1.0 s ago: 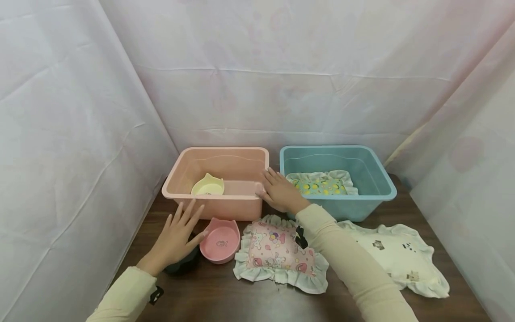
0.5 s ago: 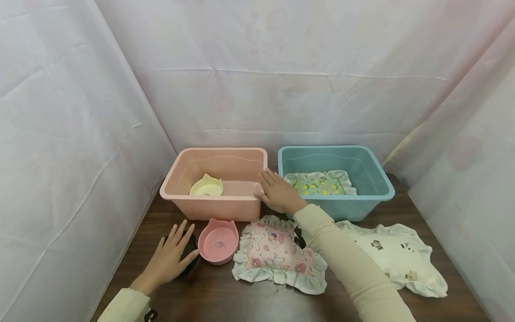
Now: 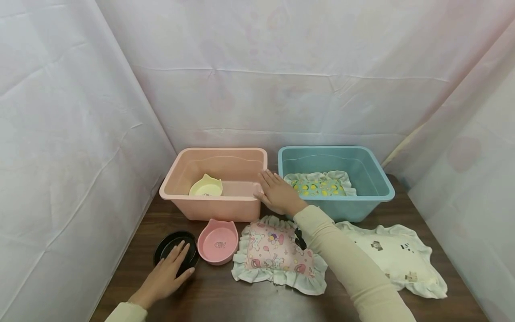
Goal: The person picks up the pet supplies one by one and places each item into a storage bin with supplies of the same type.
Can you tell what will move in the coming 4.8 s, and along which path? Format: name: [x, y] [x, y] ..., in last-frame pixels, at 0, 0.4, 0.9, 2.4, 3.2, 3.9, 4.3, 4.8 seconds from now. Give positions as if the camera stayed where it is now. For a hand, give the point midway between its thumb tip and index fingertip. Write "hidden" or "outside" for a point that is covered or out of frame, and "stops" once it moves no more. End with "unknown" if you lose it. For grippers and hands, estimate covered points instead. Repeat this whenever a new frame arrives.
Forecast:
black pet bowl: [175, 250] [175, 250] [175, 250] [178, 249] [176, 252] [170, 258] [160, 248] [157, 232]
left hand: [189, 258] [188, 261] [187, 262] [189, 265] [184, 271] [170, 270] [158, 260] [153, 243]

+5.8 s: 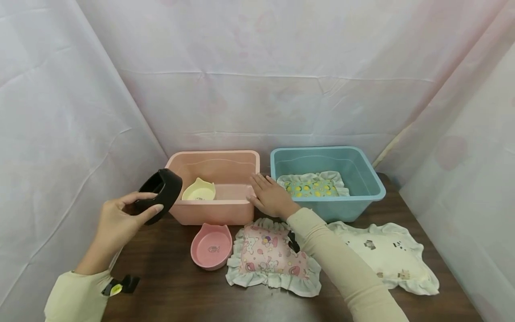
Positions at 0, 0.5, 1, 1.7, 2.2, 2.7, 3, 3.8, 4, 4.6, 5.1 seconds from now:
black pet bowl: [159, 194] [177, 175] [197, 164] [223, 169] [229, 175] [234, 179] [236, 182] [237, 186] stops
left hand: [155, 203] [174, 183] [197, 171] [224, 175] [229, 181] [234, 184] [235, 186] [237, 190] stops

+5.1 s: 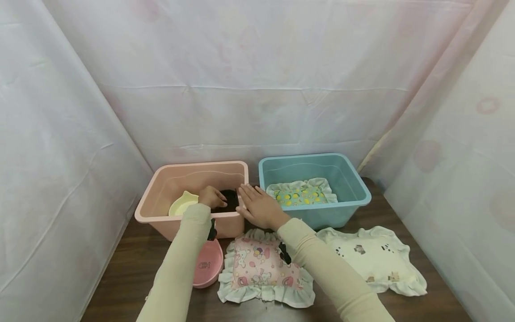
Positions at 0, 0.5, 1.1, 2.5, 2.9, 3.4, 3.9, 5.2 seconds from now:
left hand: [224, 204] [224, 207] [223, 210] [225, 207] [226, 200] [221, 199] [214, 229] [216, 277]

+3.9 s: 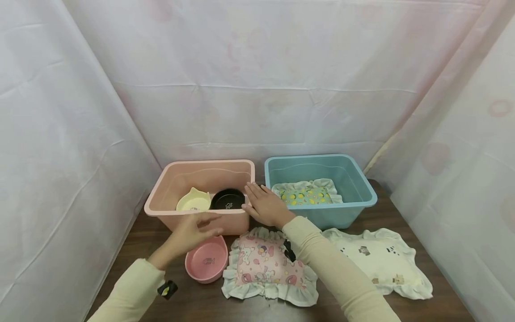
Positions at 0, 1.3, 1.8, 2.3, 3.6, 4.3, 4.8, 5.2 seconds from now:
left hand: [219, 225] [220, 273] [221, 274] [220, 275] [212, 276] [208, 279] [205, 274] [203, 260]

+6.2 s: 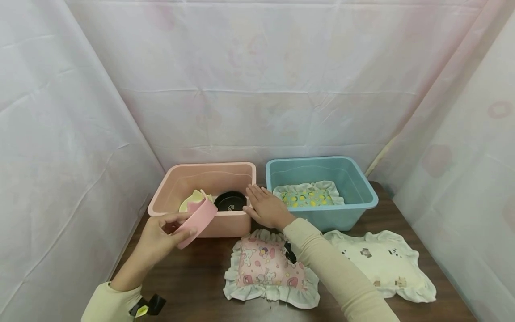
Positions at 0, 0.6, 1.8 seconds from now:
pink cat-ear pet bowl: [196, 221] [195, 189] [227, 180]
left hand: [191, 225] [190, 195] [227, 184]

